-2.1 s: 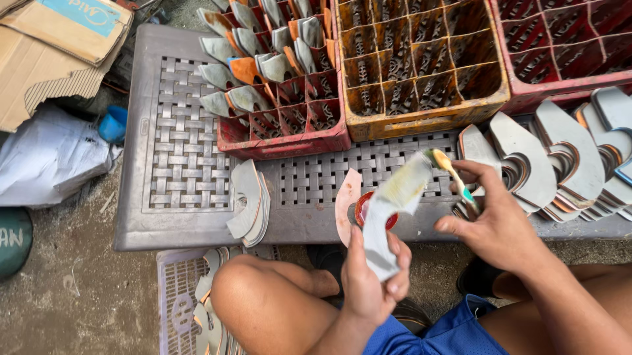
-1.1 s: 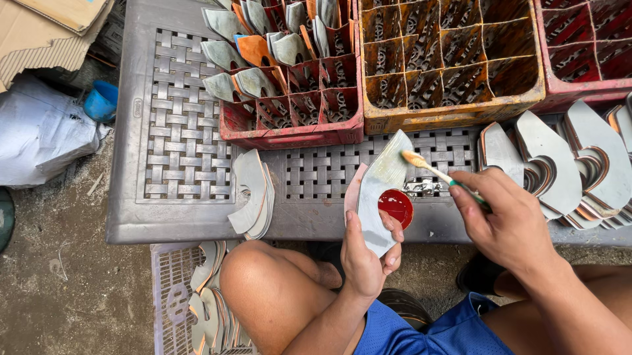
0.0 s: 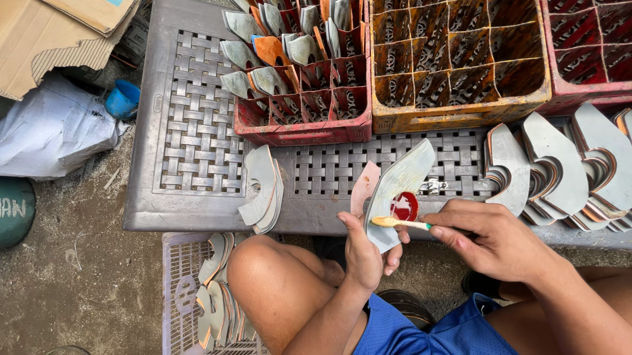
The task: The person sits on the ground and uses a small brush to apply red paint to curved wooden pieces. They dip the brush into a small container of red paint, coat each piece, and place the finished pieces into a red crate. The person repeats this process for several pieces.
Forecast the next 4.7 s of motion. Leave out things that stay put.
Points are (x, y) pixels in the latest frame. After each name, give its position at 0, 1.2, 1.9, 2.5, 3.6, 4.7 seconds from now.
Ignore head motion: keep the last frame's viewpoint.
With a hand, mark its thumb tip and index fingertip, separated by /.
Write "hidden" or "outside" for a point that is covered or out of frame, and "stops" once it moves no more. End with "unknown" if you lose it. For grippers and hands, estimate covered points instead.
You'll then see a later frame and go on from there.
toothbrush with green and white handle: (411, 225) (429, 182) (422, 180) (536, 131) (467, 157) (431, 189)
gray curved piece: (387, 193) (375, 191) (378, 191) (400, 177) (410, 187) (400, 184)
left hand: (338, 217)/(399, 228) (345, 211)/(388, 223) (346, 212)/(389, 226) (382, 221)/(364, 193) (390, 228)/(373, 203) (390, 224)/(371, 200)
right hand: (439, 235)/(421, 221) (443, 205)/(443, 190) (440, 204)/(440, 187) (559, 151)/(546, 132) (487, 182)/(481, 162) (453, 207)/(445, 191)

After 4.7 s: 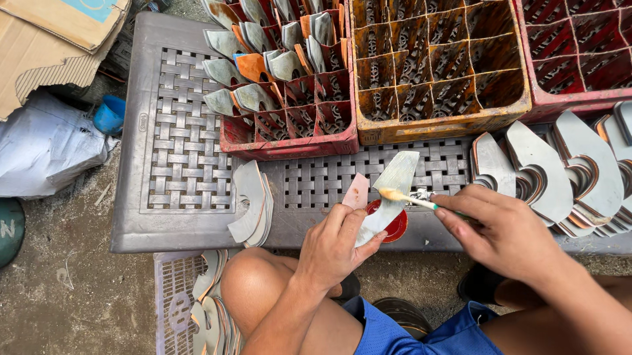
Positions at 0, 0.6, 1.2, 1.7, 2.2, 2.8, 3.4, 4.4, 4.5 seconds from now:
toothbrush with green and white handle: (421, 203) (462, 159) (421, 211) (400, 234) (422, 204) (446, 195) (460, 168) (460, 201) (464, 201)
gray curved piece: (391, 197) (399, 200) (393, 197) (390, 196) (386, 196) (396, 203) (400, 206) (410, 208) (403, 202)
left hand: (382, 238)/(362, 214) (385, 243)/(366, 216) (395, 253)/(361, 213) (392, 250)/(345, 190) (391, 252)/(345, 191) (394, 258)/(360, 216) (396, 263)/(364, 224) (422, 272)/(393, 199) (435, 271)/(423, 211)
right hand: (443, 221)/(435, 205) (477, 183)/(474, 165) (443, 231)/(436, 208) (427, 247)/(417, 224) (439, 223)/(434, 201) (460, 213)/(461, 191) (466, 183)/(476, 165) (419, 240)/(438, 229) (416, 241)/(441, 236)

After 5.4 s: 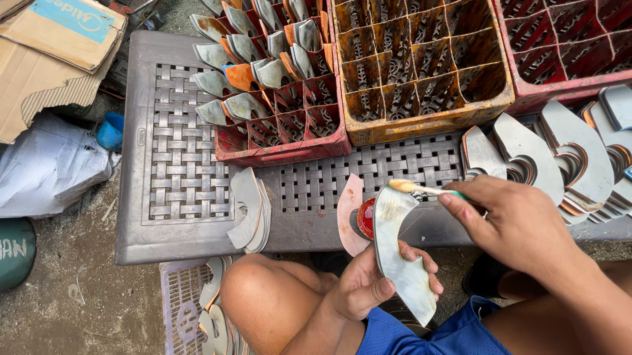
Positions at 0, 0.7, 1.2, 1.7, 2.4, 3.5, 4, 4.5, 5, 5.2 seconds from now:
toothbrush with green and white handle: (431, 190) (421, 238) (418, 216) (429, 188) (430, 181) (412, 207) (400, 218) (404, 213) (431, 176) (429, 190)
gray curved piece: (390, 252) (389, 259) (389, 260) (371, 248) (369, 249) (385, 197) (379, 189) (386, 189) (396, 199) (395, 202)
left hand: (389, 286)/(412, 255) (382, 293)/(407, 266) (388, 301)/(410, 270) (379, 284)/(394, 253) (374, 282)/(393, 253) (347, 235)/(358, 201) (368, 229)/(359, 198) (375, 230)/(362, 202) (354, 237)/(368, 205) (355, 237)/(368, 204)
right hand: (449, 204)/(450, 190) (437, 239)/(429, 218) (437, 227)/(432, 205) (442, 208)/(442, 192) (439, 204)/(438, 188) (426, 218)/(431, 205) (414, 229)/(414, 214) (414, 222)/(422, 210) (445, 187)/(454, 174) (443, 202)/(448, 189)

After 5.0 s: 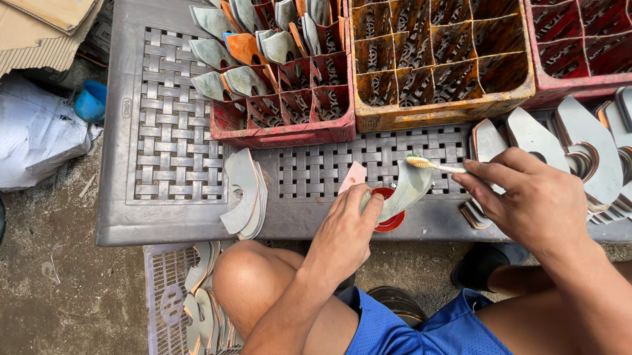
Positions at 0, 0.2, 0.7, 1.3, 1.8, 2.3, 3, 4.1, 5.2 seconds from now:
toothbrush with green and white handle: (446, 169) (443, 183) (448, 178) (449, 173) (439, 194) (436, 183) (481, 178) (378, 281) (285, 90)
gray curved piece: (407, 190) (406, 194) (411, 199) (412, 200) (401, 200) (396, 190) (393, 184) (362, 201) (260, 66)
left hand: (360, 229)/(377, 196) (361, 229)/(378, 195) (359, 233)/(381, 200) (357, 235)/(381, 202) (357, 228)/(376, 196) (366, 226)/(371, 192) (364, 219)/(368, 189) (356, 206)/(372, 210) (336, 251)/(353, 230)
right hand: (462, 181)/(471, 167) (457, 196)/(463, 183) (464, 192)/(468, 178) (465, 185)/(480, 176) (451, 206)/(462, 193) (449, 192)/(456, 180) (451, 199)/(486, 138) (404, 251)/(358, 237) (286, 94)/(262, 59)

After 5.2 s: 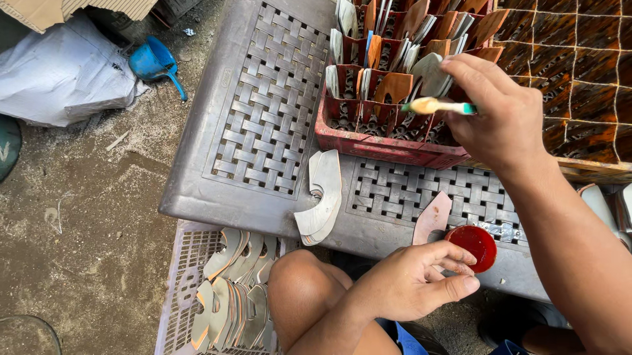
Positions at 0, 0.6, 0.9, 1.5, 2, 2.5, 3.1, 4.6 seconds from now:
toothbrush with green and white handle: (449, 106) (442, 95) (427, 96) (422, 91) (434, 77) (390, 87) (389, 66) (380, 91)
gray curved piece: (431, 75) (430, 76) (424, 82) (415, 85) stops
left hand: (470, 286)/(471, 265) (476, 295)/(471, 270) (478, 302)/(470, 275) (477, 307)/(468, 278) (474, 307)/(464, 275) (477, 314)/(462, 280) (471, 319)/(459, 281) (464, 325)/(452, 283)
right hand: (440, 109)/(447, 70) (429, 99)/(440, 65) (413, 106)/(426, 72) (407, 104)/(424, 63) (411, 113)/(428, 65) (398, 100)/(401, 77) (397, 90)/(405, 74) (393, 107)/(392, 77)

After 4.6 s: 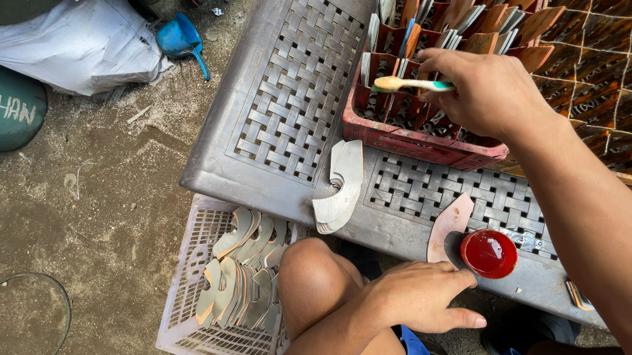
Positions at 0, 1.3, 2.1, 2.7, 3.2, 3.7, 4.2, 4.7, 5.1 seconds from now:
toothbrush with green and white handle: (417, 84) (485, 44) (553, 257) (555, 245) (515, 243) (557, 246) (506, 252) (494, 275) outside
pink curved piece: (446, 225) (446, 225) (447, 212) (473, 294) (446, 269) (444, 278) (447, 281) (436, 280) (466, 227)
small red cup: (489, 253) (489, 253) (489, 253) (489, 253) (494, 229) (551, 217) stops
left hand: (480, 325)/(469, 284) (474, 320)/(454, 286) (430, 228)/(413, 208) (466, 309)/(458, 300) (441, 284)/(435, 276) (448, 299)/(433, 283) (453, 300)/(434, 287) (434, 302)/(426, 287) (460, 256)/(458, 237)
right hand: (428, 101)/(430, 70) (461, 89)/(515, 34) (575, 290)/(565, 255) (568, 275)/(566, 251) (501, 257)/(498, 236) (563, 281)/(571, 255) (520, 293)/(518, 264) (520, 307)/(495, 282) outside

